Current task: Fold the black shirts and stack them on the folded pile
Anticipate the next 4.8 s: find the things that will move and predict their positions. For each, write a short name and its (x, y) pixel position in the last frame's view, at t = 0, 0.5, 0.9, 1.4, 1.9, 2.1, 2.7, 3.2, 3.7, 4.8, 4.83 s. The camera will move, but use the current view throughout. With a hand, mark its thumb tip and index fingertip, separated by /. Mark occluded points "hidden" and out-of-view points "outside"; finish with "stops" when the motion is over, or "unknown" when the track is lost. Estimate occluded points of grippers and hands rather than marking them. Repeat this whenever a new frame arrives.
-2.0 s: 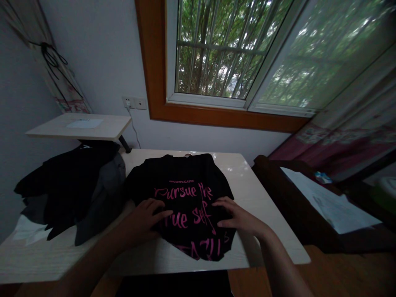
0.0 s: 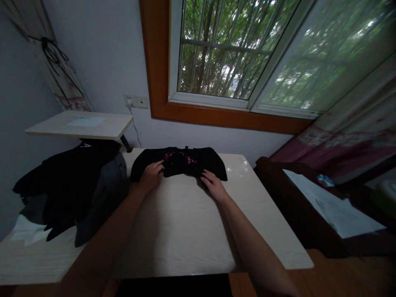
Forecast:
black T-shirt with pink lettering: (180, 163) (181, 170) (184, 197) (183, 200) (181, 212) (180, 215) stops
left hand: (161, 172)/(165, 170) (134, 164)/(133, 162) (112, 170)/(118, 186) (164, 212)/(169, 199) (147, 217)/(144, 223) (150, 212)/(148, 218) (130, 190)/(135, 182) (109, 195)/(115, 181) (109, 191)/(109, 175) (156, 201)/(158, 198) (160, 203)/(161, 199)
right hand: (202, 178)/(199, 175) (236, 175)/(231, 173) (249, 180)/(241, 186) (227, 195)/(225, 190) (236, 205)/(230, 203) (245, 196)/(232, 201) (221, 194)/(218, 190) (219, 199)/(216, 187) (219, 198)/(216, 188) (216, 200)/(212, 194) (216, 200)/(211, 195)

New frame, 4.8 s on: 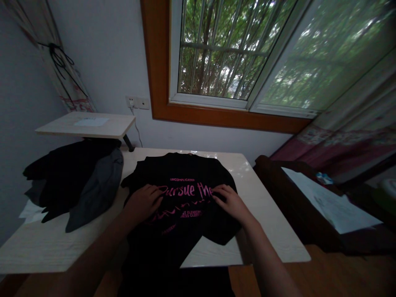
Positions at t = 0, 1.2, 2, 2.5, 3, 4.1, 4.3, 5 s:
black T-shirt with pink lettering: (181, 212) (177, 229) stops
left hand: (161, 198)/(162, 195) (152, 194)/(156, 192) (150, 191)/(149, 179) (151, 180)/(150, 173) (155, 170)/(152, 164) (148, 176)/(151, 170) (149, 179)/(151, 172) (120, 177)/(123, 171)
right hand: (215, 196)/(211, 191) (224, 188)/(221, 187) (253, 175)/(254, 170) (216, 175)/(213, 173) (198, 178)/(198, 171) (213, 176)/(212, 171) (216, 178)/(216, 173) (220, 181)/(220, 175)

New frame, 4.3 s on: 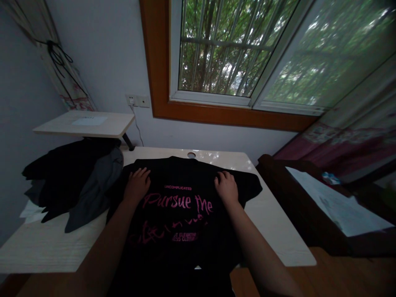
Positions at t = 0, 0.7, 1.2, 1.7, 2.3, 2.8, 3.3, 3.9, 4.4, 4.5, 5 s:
black T-shirt with pink lettering: (177, 229) (177, 229) (178, 228) (177, 229) (177, 228) (176, 227) (175, 227) (175, 222) stops
left hand: (148, 179)/(151, 171) (119, 178)/(123, 170) (112, 184)/(107, 186) (86, 161)/(81, 160) (118, 164)/(120, 161) (144, 173)/(146, 167) (141, 173)/(142, 166) (164, 166)/(162, 159) (161, 165)/(160, 158) (161, 165)/(159, 158) (152, 180)/(152, 176)
right hand: (218, 178)/(218, 173) (221, 181)/(222, 175) (221, 181)/(222, 175) (221, 181)/(222, 175) (221, 181)/(222, 175) (220, 181)/(220, 175) (211, 175)/(212, 169) (195, 168)/(196, 162) (203, 171)/(201, 164) (209, 173)/(207, 167) (223, 186)/(222, 179)

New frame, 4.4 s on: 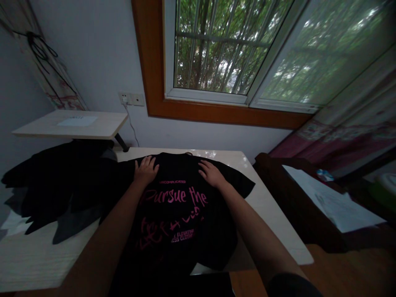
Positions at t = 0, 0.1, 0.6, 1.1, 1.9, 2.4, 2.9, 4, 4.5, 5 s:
black T-shirt with pink lettering: (171, 223) (171, 223) (171, 224) (171, 225) (171, 224) (171, 218) (169, 205) (169, 208) stops
left hand: (157, 166)/(155, 159) (157, 166)/(155, 159) (148, 183)/(147, 178) (136, 197)/(135, 188) (136, 187)/(138, 178) (140, 174)/(141, 165) (143, 164)/(143, 156) (139, 188)/(142, 179) (130, 202)/(134, 190) (135, 185)/(133, 177)
right hand: (200, 171)/(199, 164) (206, 173)/(205, 167) (221, 186)/(220, 179) (221, 192)/(221, 186) (223, 190)/(221, 183) (220, 182)/(218, 174) (216, 172)/(215, 166) (216, 180)/(217, 173) (221, 191)/(218, 184) (218, 187)/(216, 179)

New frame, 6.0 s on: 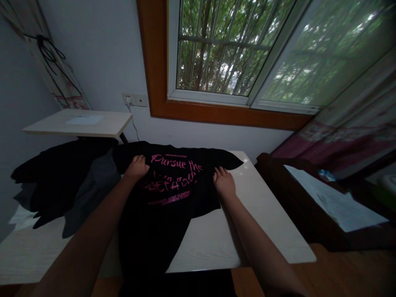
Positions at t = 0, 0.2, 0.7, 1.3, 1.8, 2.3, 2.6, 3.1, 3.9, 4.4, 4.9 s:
black T-shirt with pink lettering: (171, 191) (171, 187) (171, 188) (172, 191) (176, 198) (177, 197) (177, 196) (177, 193) (177, 186) stops
left hand: (147, 165)/(147, 159) (147, 164)/(147, 161) (144, 172)/(145, 168) (141, 187)/(143, 177) (141, 187)/(143, 178) (141, 186)/(142, 179) (142, 185)/(143, 177) (145, 173)/(146, 165) (148, 164)/(149, 157) (145, 172)/(146, 165) (144, 177)/(147, 169)
right hand: (216, 174)/(215, 168) (215, 172)/(215, 166) (218, 173)/(217, 168) (230, 198)/(228, 191) (265, 235)/(254, 227) (227, 185)/(225, 182) (213, 182)/(213, 174) (213, 175)/(212, 168) (210, 165)/(210, 162) (211, 173)/(210, 168) (210, 173)/(210, 166)

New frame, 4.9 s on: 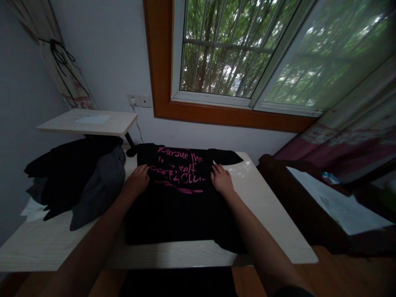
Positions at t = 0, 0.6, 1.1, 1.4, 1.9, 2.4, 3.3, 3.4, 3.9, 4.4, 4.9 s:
black T-shirt with pink lettering: (179, 184) (180, 178) (180, 176) (180, 176) (180, 177) (181, 178) (179, 188) (179, 188) (179, 188) (178, 194) (178, 195)
left hand: (148, 175)/(151, 168) (149, 167)/(153, 160) (149, 167)/(152, 160) (144, 177)/(149, 171) (127, 199)/(134, 194) (133, 221)/(135, 205) (99, 228)/(96, 238) (103, 220)/(99, 232) (126, 188)/(121, 183) (116, 197)/(115, 196) (122, 193)/(118, 186)
right hand: (212, 173)/(212, 166) (211, 163)/(211, 158) (213, 164)/(213, 157) (220, 175)/(220, 168) (232, 193)/(232, 186) (237, 194)/(237, 188) (243, 213)/(241, 203) (244, 214)/(241, 203) (233, 190)/(235, 184) (237, 197)/(237, 189) (235, 191)/(236, 183)

